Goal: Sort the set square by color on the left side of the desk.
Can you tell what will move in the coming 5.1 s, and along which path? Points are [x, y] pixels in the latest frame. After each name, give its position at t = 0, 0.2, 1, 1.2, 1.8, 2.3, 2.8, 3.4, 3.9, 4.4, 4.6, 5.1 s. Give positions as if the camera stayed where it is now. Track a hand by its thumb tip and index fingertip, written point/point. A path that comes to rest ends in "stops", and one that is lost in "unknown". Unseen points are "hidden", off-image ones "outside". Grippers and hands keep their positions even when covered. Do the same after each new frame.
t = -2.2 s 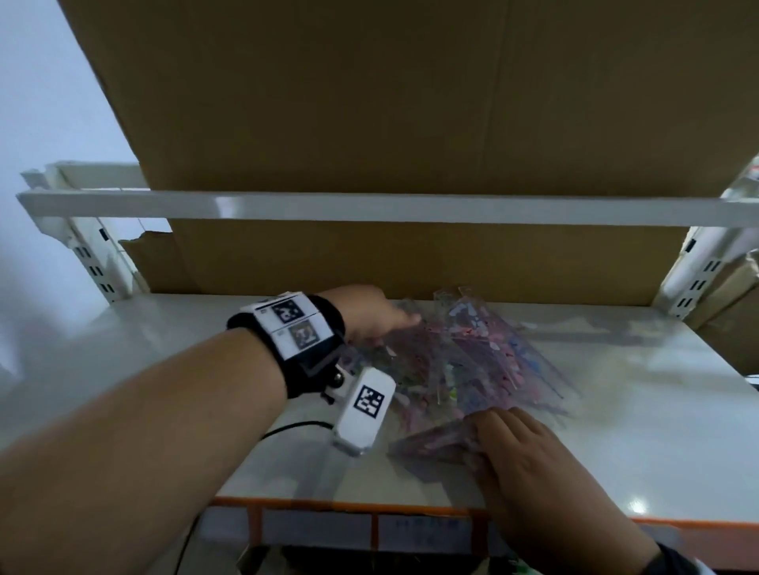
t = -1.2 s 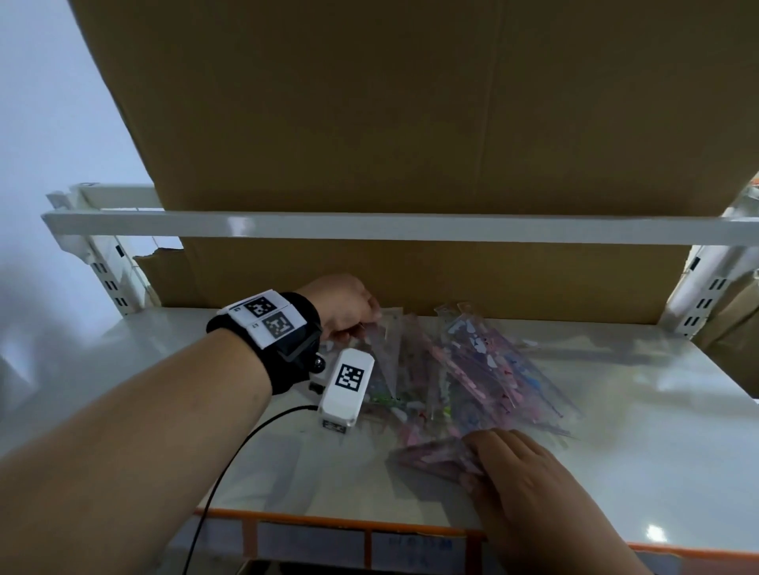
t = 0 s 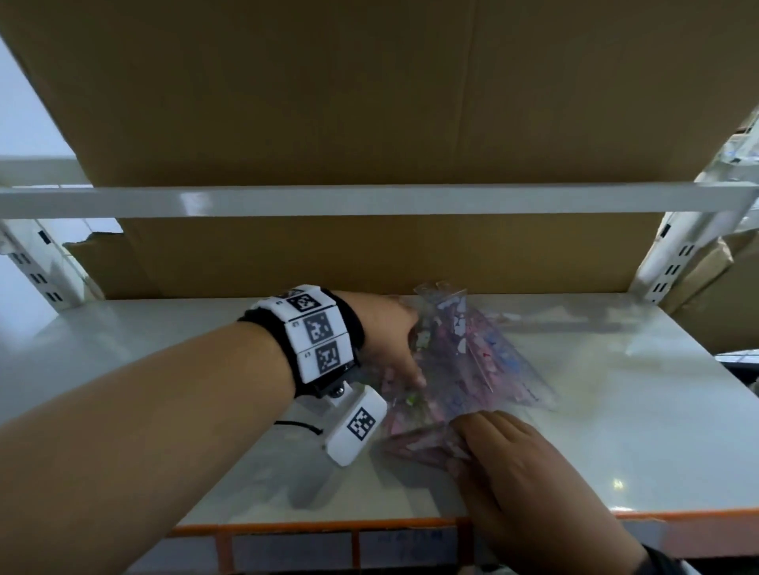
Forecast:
stack of pink set squares: [427, 445] [427, 446] [424, 446] [431, 445] [428, 445] [422, 445] [429, 442] [428, 445] [431, 437] [425, 481] [415, 476] [404, 459]
pale pink set square: hidden hidden hidden hidden hidden hidden hidden [367, 320] [348, 306] [402, 479] hidden hidden
left hand: [429, 388]/[413, 341] [385, 377]/[383, 348] [391, 337]/[381, 323] [439, 378]/[398, 349] [348, 320]/[344, 324] [333, 319]/[310, 326] [432, 341]/[410, 341] [334, 327]/[324, 337] [307, 325]/[297, 348] [373, 485]/[370, 491] [381, 479]/[384, 470] [409, 472]/[394, 459]
right hand: [460, 482]/[454, 456] [459, 485]/[453, 458] [454, 489]/[448, 456] [451, 484]/[448, 456] [454, 496]/[447, 453] [448, 490]/[442, 455] [457, 496]/[450, 461] [438, 458]/[426, 414] [450, 466]/[447, 452] [447, 469]/[446, 430] [444, 477]/[440, 458] [416, 470]/[410, 436]

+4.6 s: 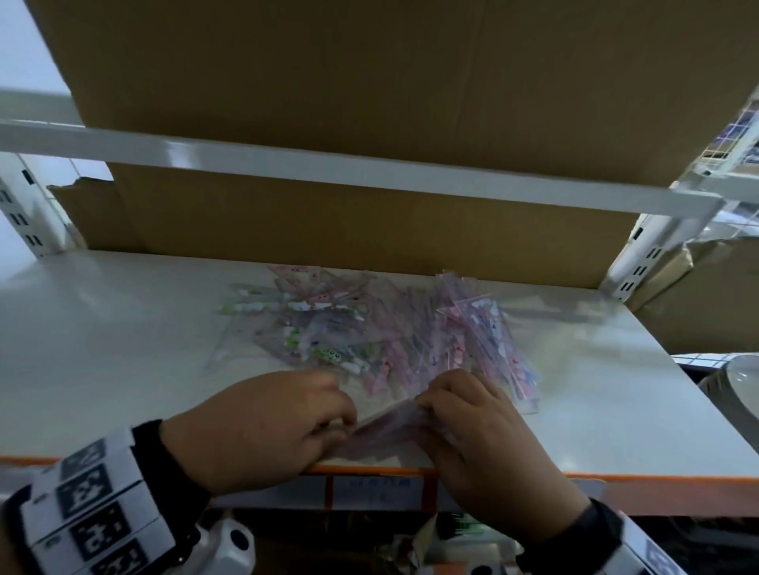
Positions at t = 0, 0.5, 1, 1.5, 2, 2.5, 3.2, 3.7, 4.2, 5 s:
stack of pink set squares: [389, 430] [380, 413] [360, 411] [357, 412] [355, 410] [255, 386] [165, 382] [160, 365] [162, 345] [164, 385]
pink patterned set square: hidden hidden [297, 279] [297, 279] [297, 279] [297, 279] [290, 276] [275, 297] [261, 284] [228, 385]
left hand: [357, 430]/[361, 425] [384, 424]/[370, 416] [361, 420]/[324, 421] [359, 419]/[326, 414] [360, 416]/[318, 417] [254, 396]/[205, 403] [162, 389]/[131, 394] [164, 369]/[121, 380] [161, 347]/[126, 367] [166, 391]/[124, 388]
right hand: [415, 433]/[413, 417] [391, 422]/[388, 394] [504, 327]/[494, 304] [448, 290]/[466, 299] [456, 303]/[470, 285] [303, 307]/[306, 273] [262, 281]/[284, 280] [259, 303]/[259, 275] [232, 282]/[240, 276] [171, 380]/[187, 366]

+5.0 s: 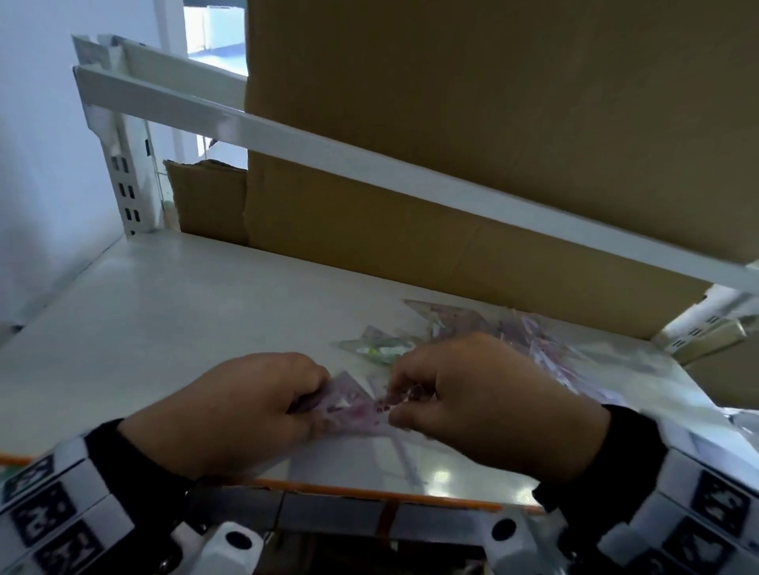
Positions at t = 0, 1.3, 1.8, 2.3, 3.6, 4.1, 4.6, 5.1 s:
stack of pink set squares: [342, 405] [398, 434] [437, 421] [444, 419] [436, 414] [436, 416] stops
clear set square with green print: hidden [406, 325] [406, 325] [406, 325] [445, 293] [485, 340] [485, 340] [453, 330]
left hand: [345, 413]/[298, 404] [391, 451]/[381, 426] [424, 447]/[412, 428] [455, 431]/[414, 427] [436, 430]/[400, 420] [443, 430]/[391, 424] [446, 432]/[391, 426] [453, 436]/[398, 430]
right hand: [383, 408]/[382, 392] [391, 431]/[411, 408] [451, 444]/[451, 415] [467, 392]/[447, 344] [492, 326]/[486, 307] [542, 326]/[542, 329] [522, 397]/[518, 345] [474, 353]/[485, 347]

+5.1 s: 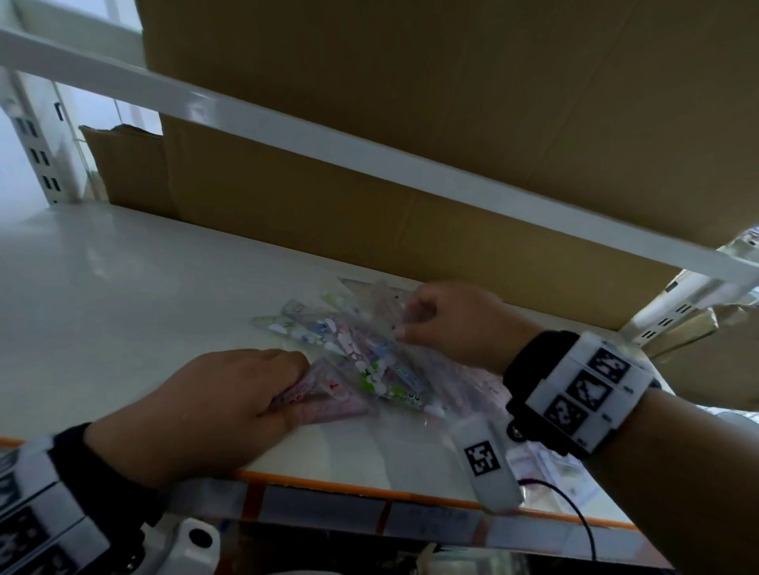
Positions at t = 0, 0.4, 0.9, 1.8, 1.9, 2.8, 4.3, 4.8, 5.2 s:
stack of pink set squares: [323, 395] [322, 395] [324, 395] [325, 395] [324, 396] [319, 397] [309, 424] [330, 426] [355, 421]
clear set square with green print: [374, 308] [355, 293] stops
left hand: [326, 414]/[277, 407] [325, 411]/[278, 401] [325, 413]/[276, 402] [321, 415]/[277, 401] [324, 419]/[277, 404] [316, 412]/[283, 399] [309, 438]/[324, 390] [313, 439]/[302, 412] [344, 454]/[346, 410]
right hand: [391, 332]/[407, 327] [462, 319]/[467, 314] [470, 356]/[457, 330] [476, 371]/[477, 352] [479, 358]/[478, 331] [429, 357]/[418, 309] [358, 428]/[302, 388] [364, 433]/[364, 389] [358, 436]/[361, 403]

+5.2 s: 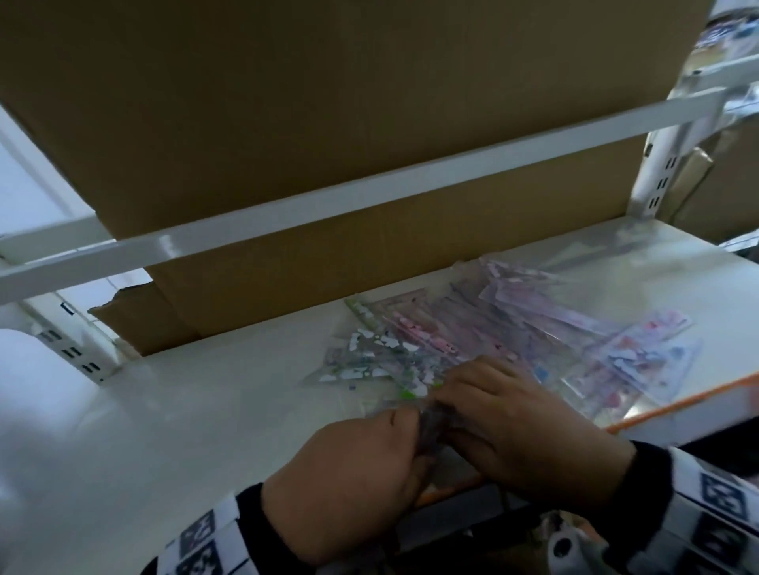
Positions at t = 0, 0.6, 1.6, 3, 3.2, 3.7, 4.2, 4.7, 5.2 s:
stack of pink set squares: [434, 427] [504, 417] [497, 414] [497, 421] stops
clear set square with green print: [368, 317] hidden [405, 315] hidden hidden hidden hidden hidden hidden
clear set square with blue print: hidden hidden hidden hidden hidden hidden hidden [405, 385] [394, 348]
left hand: [440, 460]/[422, 421] [457, 384]/[453, 321] [396, 305]/[392, 302] [446, 392]/[425, 370] [450, 398]/[425, 372] [434, 302]/[446, 293] [432, 387]/[425, 360] [432, 364]/[413, 352] [426, 316]/[422, 309]
right hand: [444, 439]/[431, 409] [523, 415]/[508, 379] [520, 420]/[512, 387] [513, 426]/[532, 415] [509, 429]/[539, 424] [509, 424]/[533, 419] stops

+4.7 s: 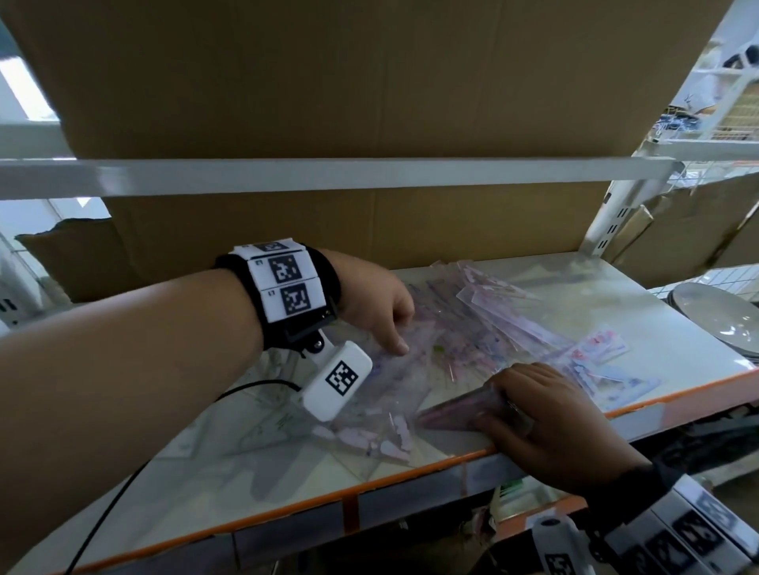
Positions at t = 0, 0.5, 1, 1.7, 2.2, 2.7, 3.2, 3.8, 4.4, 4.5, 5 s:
stack of pink set squares: [463, 411] [461, 411] [465, 409] [463, 410] [460, 409] [462, 408] [476, 415] [479, 427] [475, 428] stops
clear set square with blue print: [397, 362] [391, 325] [472, 364] stops
translucent lilac set square: hidden [419, 288] [437, 300] [378, 289] hidden hidden hidden hidden hidden hidden hidden
left hand: [409, 351]/[391, 337] [410, 304]/[404, 298] [426, 289]/[431, 295] [370, 264]/[381, 259] [448, 339]/[407, 334] [426, 283]/[433, 273] [460, 391]/[445, 384] [446, 370]/[443, 359] [375, 374]/[366, 340] [385, 389]/[366, 347] [398, 359]/[385, 327]
right hand: [481, 416]/[502, 413] [479, 415]/[500, 412] [478, 415]/[504, 413] [482, 416]/[504, 412] [480, 420]/[504, 415] [481, 415]/[507, 412] [482, 416]/[495, 399] [499, 425]/[496, 409] [493, 432]/[499, 418] stops

